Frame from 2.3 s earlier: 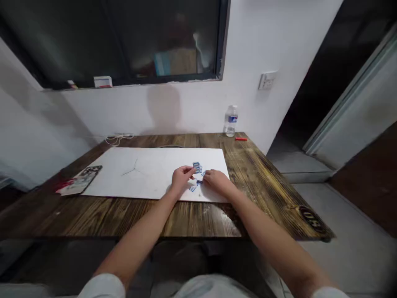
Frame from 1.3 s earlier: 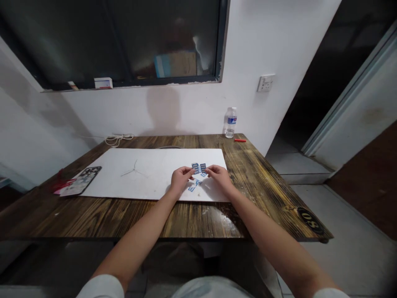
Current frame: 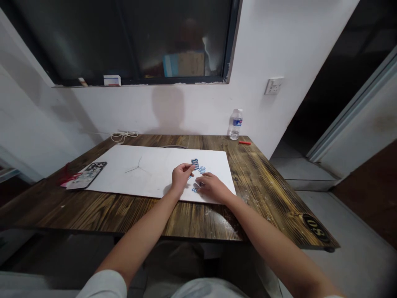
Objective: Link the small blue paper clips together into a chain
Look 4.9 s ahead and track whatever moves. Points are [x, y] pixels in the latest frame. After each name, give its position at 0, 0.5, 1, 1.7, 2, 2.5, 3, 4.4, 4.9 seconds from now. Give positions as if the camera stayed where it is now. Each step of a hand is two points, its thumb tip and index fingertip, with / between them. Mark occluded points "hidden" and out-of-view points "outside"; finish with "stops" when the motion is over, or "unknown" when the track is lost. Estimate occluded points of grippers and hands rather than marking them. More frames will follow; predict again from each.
bunch of blue paper clips: [195, 164] [195, 164] [197, 165] [203, 172] [204, 173] [204, 175] [196, 165] stops
small blue paper clip: hidden [195, 189] [204, 174] [208, 171] hidden hidden hidden hidden hidden
left hand: [196, 165]/[194, 167] [197, 166]/[194, 168] [198, 167]/[195, 168] [205, 173]/[201, 175] [206, 175]/[203, 177] [208, 177]/[204, 178] [196, 167]/[195, 167] stops
right hand: [198, 189]/[195, 182] [198, 187]/[197, 188] [207, 174]/[204, 172] [209, 170]/[209, 169] [207, 171]/[209, 169] [206, 175]/[210, 170] [211, 172]/[211, 167] [213, 183]/[212, 180] [213, 183]/[212, 181]

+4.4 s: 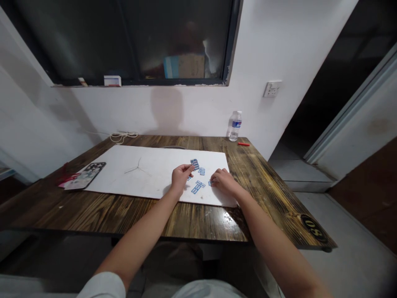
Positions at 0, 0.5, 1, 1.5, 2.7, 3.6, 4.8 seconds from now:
bunch of blue paper clips: [195, 164] [195, 164] [196, 165] [196, 165] [199, 168] [205, 174] [200, 168]
small blue paper clip: [211, 183] [211, 183] [211, 183] [211, 183] [208, 173] hidden hidden
left hand: [195, 166]/[194, 167] [196, 166]/[194, 167] [197, 166]/[195, 167] [197, 166]/[195, 167] [200, 169]/[198, 171] [207, 176]/[203, 178] [200, 170]/[198, 171]
right hand: [213, 184]/[211, 181] [213, 184]/[212, 182] [213, 184]/[212, 184] [213, 185]/[213, 182] [210, 172]/[210, 174] [206, 173]/[210, 176] [202, 187]/[201, 185]

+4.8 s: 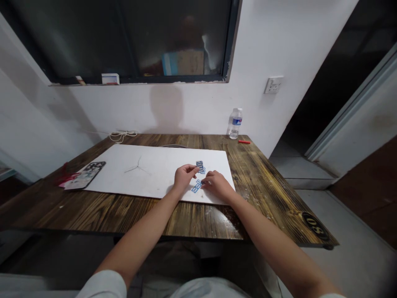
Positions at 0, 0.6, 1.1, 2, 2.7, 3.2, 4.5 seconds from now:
small blue paper clip: [201, 183] [202, 183] [202, 183] [203, 182] [203, 182] hidden [209, 171]
right hand: [202, 186]/[201, 184] [203, 186]/[202, 185] [204, 185]/[202, 185] [205, 184]/[205, 185] [205, 184]/[206, 185] [207, 181]/[206, 181] [209, 170]/[210, 167]

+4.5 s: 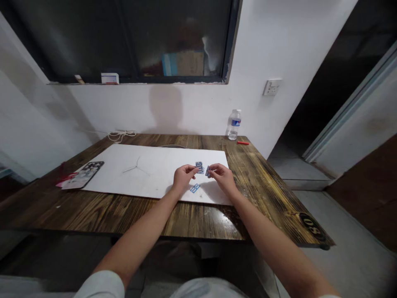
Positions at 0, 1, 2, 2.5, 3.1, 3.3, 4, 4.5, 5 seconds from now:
bunch of blue paper clips: [199, 167] [203, 172] [204, 174] [196, 165] stops
small blue paper clip: [194, 189] [194, 189] [194, 189] [194, 189] [196, 191] [196, 191] [197, 192] [198, 192] [204, 183]
left hand: [200, 169]/[197, 170] [205, 174]/[202, 175] [207, 176]/[203, 179] [197, 167]/[195, 167] stops
right hand: [208, 171]/[209, 168] [206, 172]/[208, 169] [204, 173]/[212, 178] [199, 181]/[198, 180] [198, 192]/[196, 190] [199, 193]/[196, 189] [198, 195]/[199, 189] [198, 195]/[200, 189] [204, 186]/[204, 183]

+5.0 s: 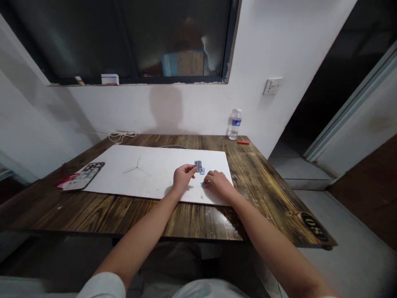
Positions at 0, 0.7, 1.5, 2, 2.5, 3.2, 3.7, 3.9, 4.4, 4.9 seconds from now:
small blue paper clip: [205, 184] [204, 184] [207, 178] [205, 171] [206, 171] hidden hidden hidden hidden hidden
right hand: [205, 186]/[205, 183] [207, 185]/[207, 186] [209, 178]/[205, 180] [209, 173]/[204, 172] [208, 171]/[210, 172] [210, 168]/[210, 171] [203, 183]/[201, 172] [203, 184]/[201, 177] [207, 178]/[208, 184] [207, 182]/[200, 177]

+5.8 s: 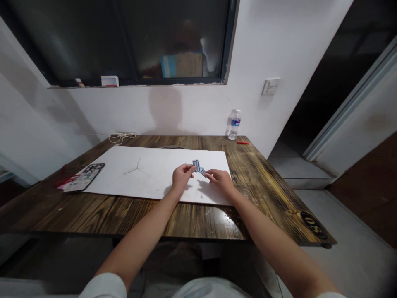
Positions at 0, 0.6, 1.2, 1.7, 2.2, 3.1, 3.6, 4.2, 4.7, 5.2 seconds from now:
bunch of blue paper clips: [197, 166] [197, 166] [203, 173] [203, 175] [195, 165] [191, 163] [193, 164] stops
small blue paper clip: [201, 169] [201, 169] [201, 169] [201, 169] [201, 169] [202, 169] [201, 169] [199, 160] hidden hidden
left hand: [197, 167]/[194, 168] [197, 167]/[195, 169] [204, 174]/[201, 175] [205, 176]/[202, 178] [196, 166]/[193, 168] stops
right hand: [205, 176]/[204, 176] [207, 172]/[207, 173] [205, 174]/[208, 177] [204, 175]/[208, 179] [209, 170]/[209, 174] [201, 169]/[203, 166] [202, 170]/[204, 169] [200, 161]/[200, 159] [196, 165]/[198, 163] [198, 163]/[197, 168]

